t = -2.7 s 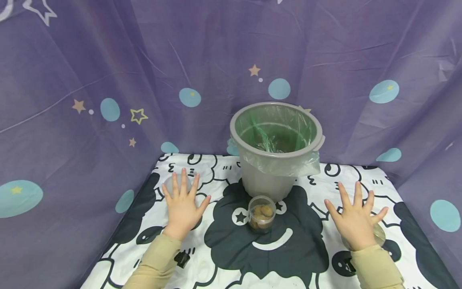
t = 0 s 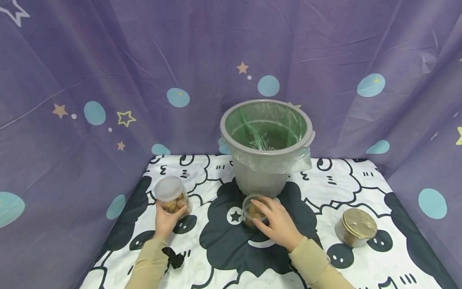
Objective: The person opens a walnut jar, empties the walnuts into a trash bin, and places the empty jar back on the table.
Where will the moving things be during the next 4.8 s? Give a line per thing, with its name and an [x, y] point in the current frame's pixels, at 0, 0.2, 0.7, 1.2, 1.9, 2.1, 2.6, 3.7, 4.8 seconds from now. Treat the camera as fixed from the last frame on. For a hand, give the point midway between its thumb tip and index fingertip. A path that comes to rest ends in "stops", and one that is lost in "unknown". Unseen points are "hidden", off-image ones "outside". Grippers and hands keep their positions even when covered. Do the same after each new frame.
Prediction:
clear plastic jar: [173, 201] [172, 200] [185, 203] [202, 203] [213, 207] [218, 210] [228, 216] [229, 216] [232, 219]
translucent plastic lid: [168, 189] [168, 188] [183, 190] [205, 193] [221, 196] [228, 200] [239, 208] [240, 212] [243, 215]
bunch of walnuts: [174, 206] [174, 205] [185, 208] [196, 210] [203, 211] [209, 214] [218, 217] [220, 219] [221, 224]
left hand: [171, 202] [170, 201] [182, 203] [195, 204] [204, 205] [209, 208] [216, 212] [218, 214] [220, 218]
right hand: [247, 210] [243, 210] [234, 206] [230, 202] [229, 195] [227, 199] [226, 204] [224, 213] [229, 222]

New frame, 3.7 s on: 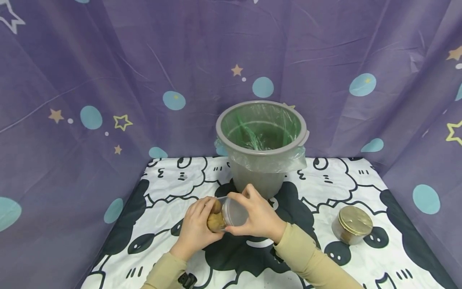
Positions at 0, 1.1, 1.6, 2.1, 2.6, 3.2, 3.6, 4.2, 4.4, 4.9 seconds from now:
right hand: [221, 213] [226, 222] [225, 213] [225, 219] [229, 225] [226, 209] [228, 210] [231, 224] [228, 219] [229, 212]

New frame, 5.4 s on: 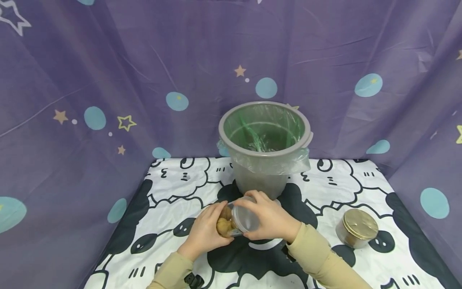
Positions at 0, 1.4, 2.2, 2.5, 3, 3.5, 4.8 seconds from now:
clear plastic jar: [232, 219] [231, 219] [225, 213] [221, 212] [217, 209] stops
translucent plastic lid: [246, 215] [253, 214] [285, 204] [295, 203] [295, 212] [297, 218] [300, 222]
bunch of walnuts: [224, 223] [225, 224] [218, 221] [214, 220] [209, 217] stops
left hand: [225, 220] [222, 221] [215, 217] [210, 215] [206, 213] stops
right hand: [234, 219] [243, 216] [277, 203] [289, 206] [291, 218] [290, 220] [295, 224]

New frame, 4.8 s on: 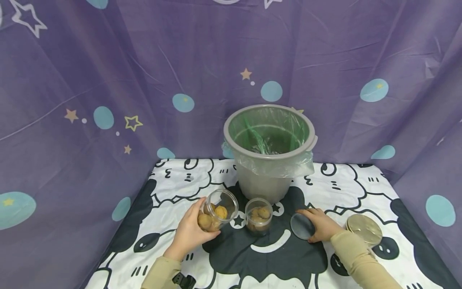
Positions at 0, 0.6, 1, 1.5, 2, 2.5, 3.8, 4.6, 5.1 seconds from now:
clear plastic jar: [218, 210] [217, 211] [217, 211] [217, 212] [216, 211] [216, 211] [215, 211] [214, 208] [208, 197]
bunch of walnuts: [211, 219] [210, 220] [210, 220] [210, 220] [210, 220] [210, 219] [208, 220] [207, 217] [201, 205]
right hand: [297, 227] [298, 228] [299, 224] [302, 212] [308, 192] [312, 168] [280, 155] stops

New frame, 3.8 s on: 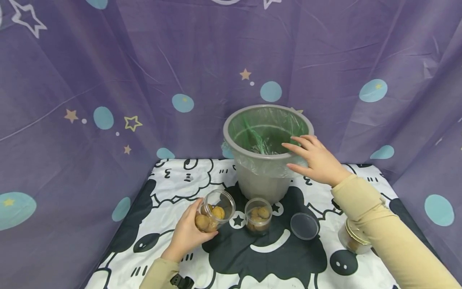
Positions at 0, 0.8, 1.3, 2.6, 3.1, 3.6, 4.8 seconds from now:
clear plastic jar: [215, 211] [214, 208] [208, 197] [206, 153] [209, 136] [212, 127] [221, 125]
bunch of walnuts: [208, 220] [206, 217] [201, 205] [198, 162] [200, 145] [203, 134] [214, 131]
left hand: [204, 215] [203, 212] [197, 201] [194, 158] [197, 141] [199, 131] [208, 127]

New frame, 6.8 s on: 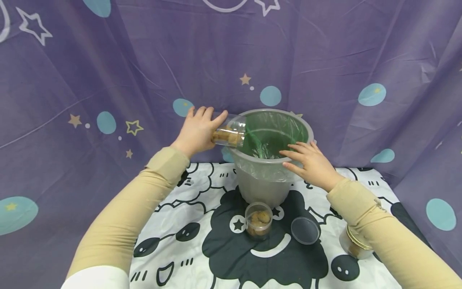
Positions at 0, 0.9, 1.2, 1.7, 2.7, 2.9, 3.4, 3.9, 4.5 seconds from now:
bunch of walnuts: [227, 137] [231, 137] [233, 139] [236, 139] [243, 140] hidden hidden hidden hidden
left hand: [215, 129] [216, 127] [217, 127] [218, 125] [230, 118] [229, 119] [221, 120] [215, 126] [208, 128]

